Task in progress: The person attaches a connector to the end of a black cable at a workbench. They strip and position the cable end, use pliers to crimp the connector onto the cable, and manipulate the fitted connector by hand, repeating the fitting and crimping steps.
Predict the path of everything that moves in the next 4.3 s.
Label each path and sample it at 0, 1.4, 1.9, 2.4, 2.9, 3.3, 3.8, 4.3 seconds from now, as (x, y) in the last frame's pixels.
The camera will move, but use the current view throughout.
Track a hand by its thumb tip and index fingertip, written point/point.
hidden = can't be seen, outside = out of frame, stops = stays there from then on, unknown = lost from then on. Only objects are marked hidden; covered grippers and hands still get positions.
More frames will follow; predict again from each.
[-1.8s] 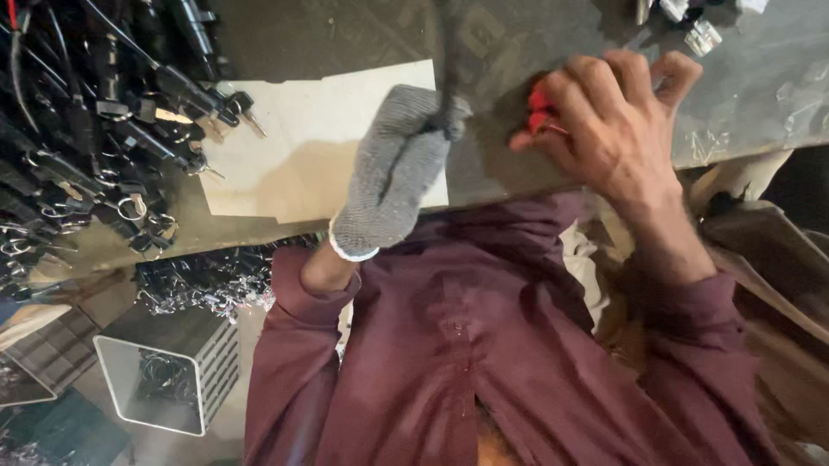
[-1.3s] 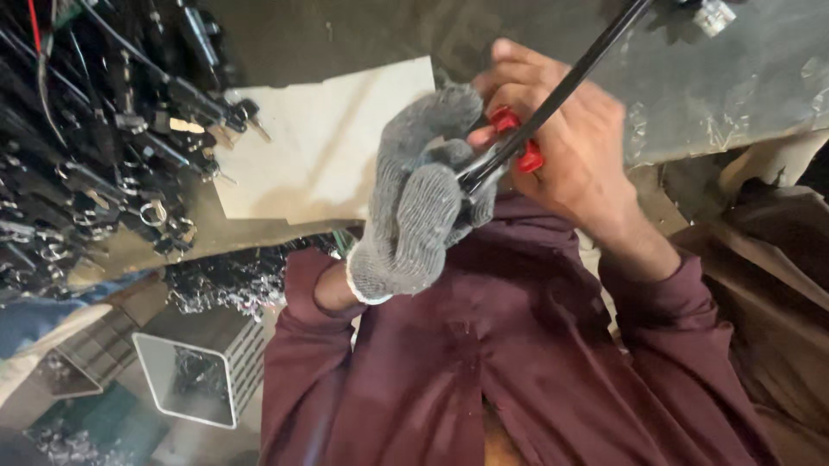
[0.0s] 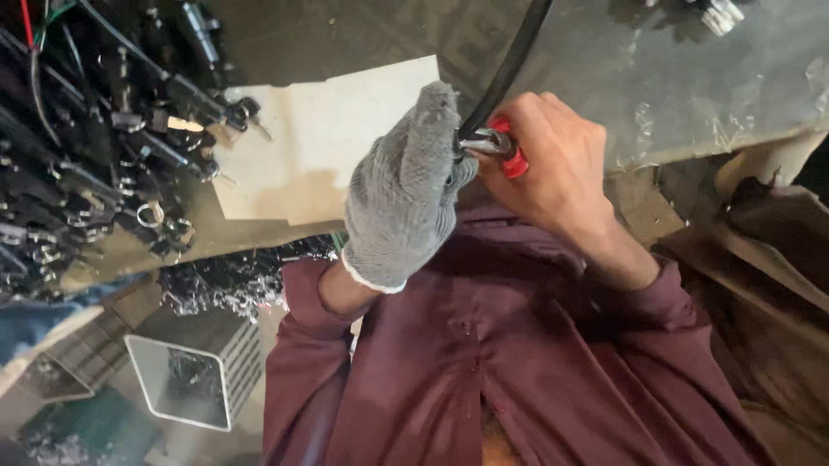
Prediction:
red and yellow pliers: (505, 148) (512, 152) (510, 158) (523, 61) stops
black cable with key switch: (501, 80) (521, 95) (568, 132) hidden hidden hidden hidden hidden
black cable with key switch: hidden hidden hidden hidden hidden (559, 62) (424, 186) (609, 254)
left hand: (464, 168)/(443, 105) (484, 166)/(441, 90) (477, 210)/(485, 122) (189, 98)/(55, 30) (471, 128)/(401, 41) (499, 199)/(501, 166) (354, 193)/(356, 132) (576, 286)/(587, 248)
right hand: (479, 159)/(498, 126) (484, 136)/(511, 109) (453, 145)/(494, 116) (568, 25)/(584, 26) unknown

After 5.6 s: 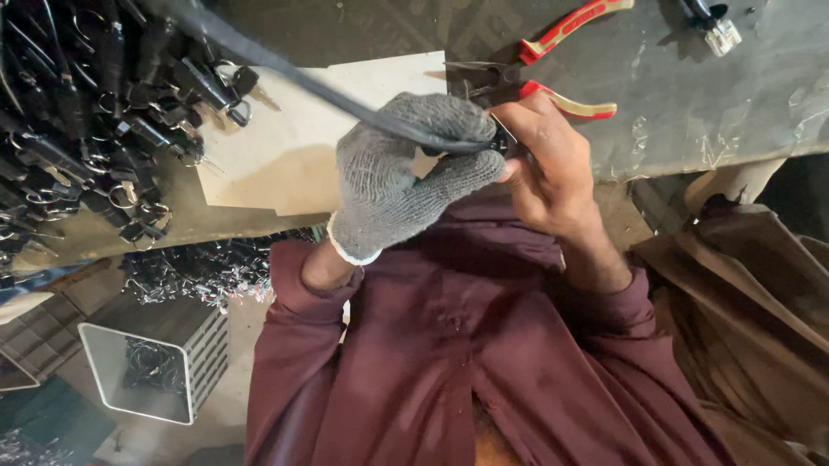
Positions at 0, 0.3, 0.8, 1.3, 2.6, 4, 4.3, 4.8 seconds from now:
red and yellow pliers: (534, 71) (534, 71) (534, 71) (534, 71) (532, 140) (524, 172) (500, 139) (534, 94)
black cable with key switch: (382, 120) (460, 105) (441, 92) (506, 85) (558, 122) (582, 167) (519, 96) hidden
left hand: (496, 174)/(473, 135) (495, 160)/(484, 106) (494, 169)/(507, 119) (505, 178)/(510, 142) (483, 212)/(484, 138) (488, 247)/(512, 161) (444, 167)/(429, 109) (435, 101)/(394, 17)
right hand: (498, 156)/(496, 114) (504, 156)/(501, 124) (500, 151)/(471, 124) (498, 180)/(488, 123) (475, 136)/(530, 116) (456, 158)/(505, 144) (468, 141)/(508, 98) (561, 40)/(548, 22)

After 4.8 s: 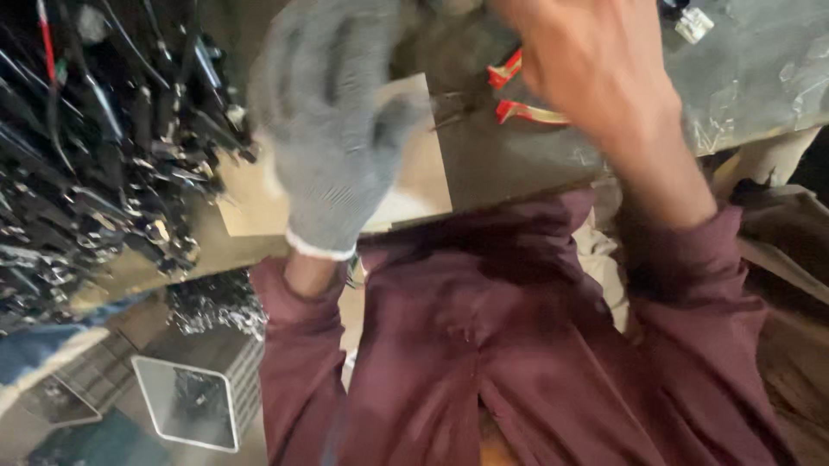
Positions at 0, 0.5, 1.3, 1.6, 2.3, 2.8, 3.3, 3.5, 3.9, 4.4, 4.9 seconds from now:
black cable with key switch: hidden (414, 71) (443, 211) (403, 206) (584, 242) (374, 145) (349, 151) (411, 114) (459, 100) (369, 187) (395, 92)
left hand: (408, 110)/(353, 35) (372, 188)/(393, 149) (463, 181)/(474, 168) (307, 188)/(353, 152) (539, 268)/(551, 256) (444, 161)/(437, 134) (482, 182)/(459, 146) (477, 182)/(463, 138) (493, 185)/(489, 119) (480, 241)/(488, 207) (413, 132)/(437, 99)
right hand: (528, 36)/(512, 22) (533, 53)/(571, 11) (454, 256)/(432, 251) (412, 219)/(426, 204) (805, 241)/(753, 246) (452, 183)/(444, 133) (492, 168)/(486, 130) (497, 174)/(488, 132) (499, 172)/(488, 172) (485, 232)/(440, 198) (451, 192)/(492, 88)

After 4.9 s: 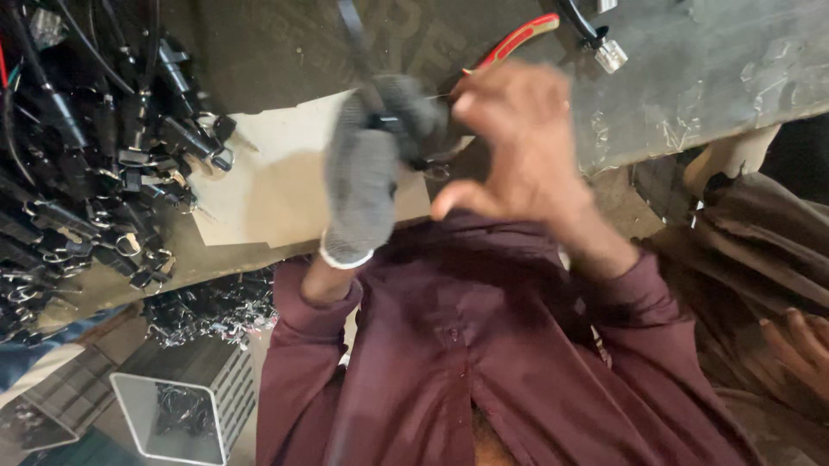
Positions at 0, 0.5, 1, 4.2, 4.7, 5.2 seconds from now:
red and yellow pliers: (490, 67) (577, 120) (495, 138) (491, 50) stops
black cable with key switch: (372, 97) (496, 117) (515, 116) hidden hidden hidden
left hand: (391, 137)/(414, 104) (443, 178)/(462, 142) (442, 205)/(440, 127) (375, 153)/(361, 117) (377, 153)/(362, 115) (403, 163)/(398, 126)
right hand: (431, 195)/(468, 91) (510, 124)/(514, 84) (449, 127)/(494, 109) unknown

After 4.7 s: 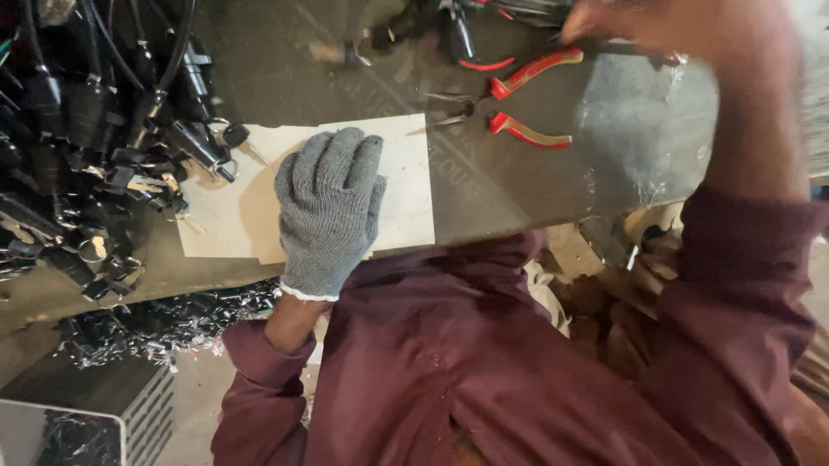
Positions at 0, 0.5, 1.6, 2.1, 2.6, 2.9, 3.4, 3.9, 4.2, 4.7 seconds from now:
black cable with key switch: hidden hidden (415, 208) (617, 340) (486, 182) (412, 179) (357, 228) (376, 149) (467, 124) (474, 127)
left hand: (379, 181)/(373, 143) (417, 195)/(424, 163) (407, 204)/(393, 195) (560, 366)/(562, 297) (454, 248)/(478, 241) (445, 193)/(439, 172) (467, 215)/(457, 194) (471, 196)/(444, 134) (482, 199)/(458, 125) (487, 206)/(496, 163)

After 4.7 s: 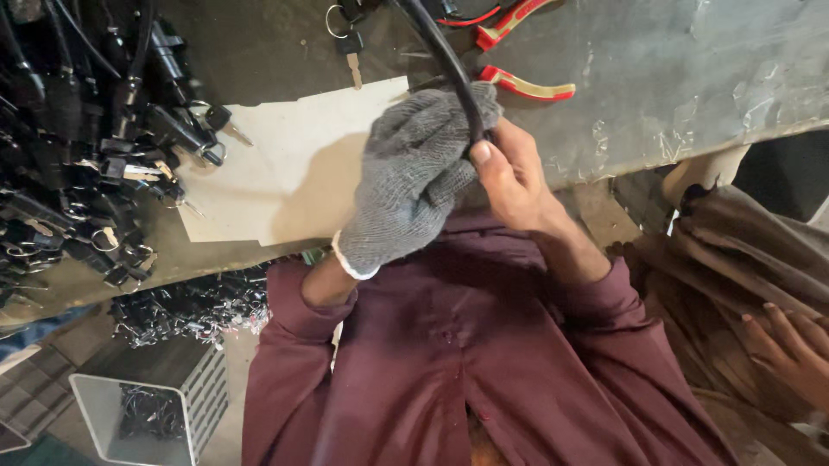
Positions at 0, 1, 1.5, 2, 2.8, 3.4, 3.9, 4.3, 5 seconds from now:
red and yellow pliers: (499, 56) (499, 56) (499, 56) (499, 56) (499, 56) (534, 168) (479, 167) (465, 170) (490, 182)
black cable with key switch: (460, 84) (489, 109) (502, 146) (507, 148) (467, 123) (516, 151) (509, 146) (480, 132) (509, 140)
left hand: (476, 170)/(480, 121) (471, 187)/(475, 110) (459, 178)/(453, 129) (454, 178)/(459, 132) (424, 184)/(425, 161) (454, 225)/(434, 141) (452, 228)/(426, 134) (455, 214)/(418, 138) (457, 209)/(434, 154)
right hand: (479, 152)/(451, 130) (480, 204)/(512, 136) (483, 158)/(484, 141) (508, 174)/(494, 148) (515, 115)/(538, 44) (488, 179)/(492, 155) (441, 156)/(482, 139) (459, 178)/(457, 145) (470, 171)/(488, 158)

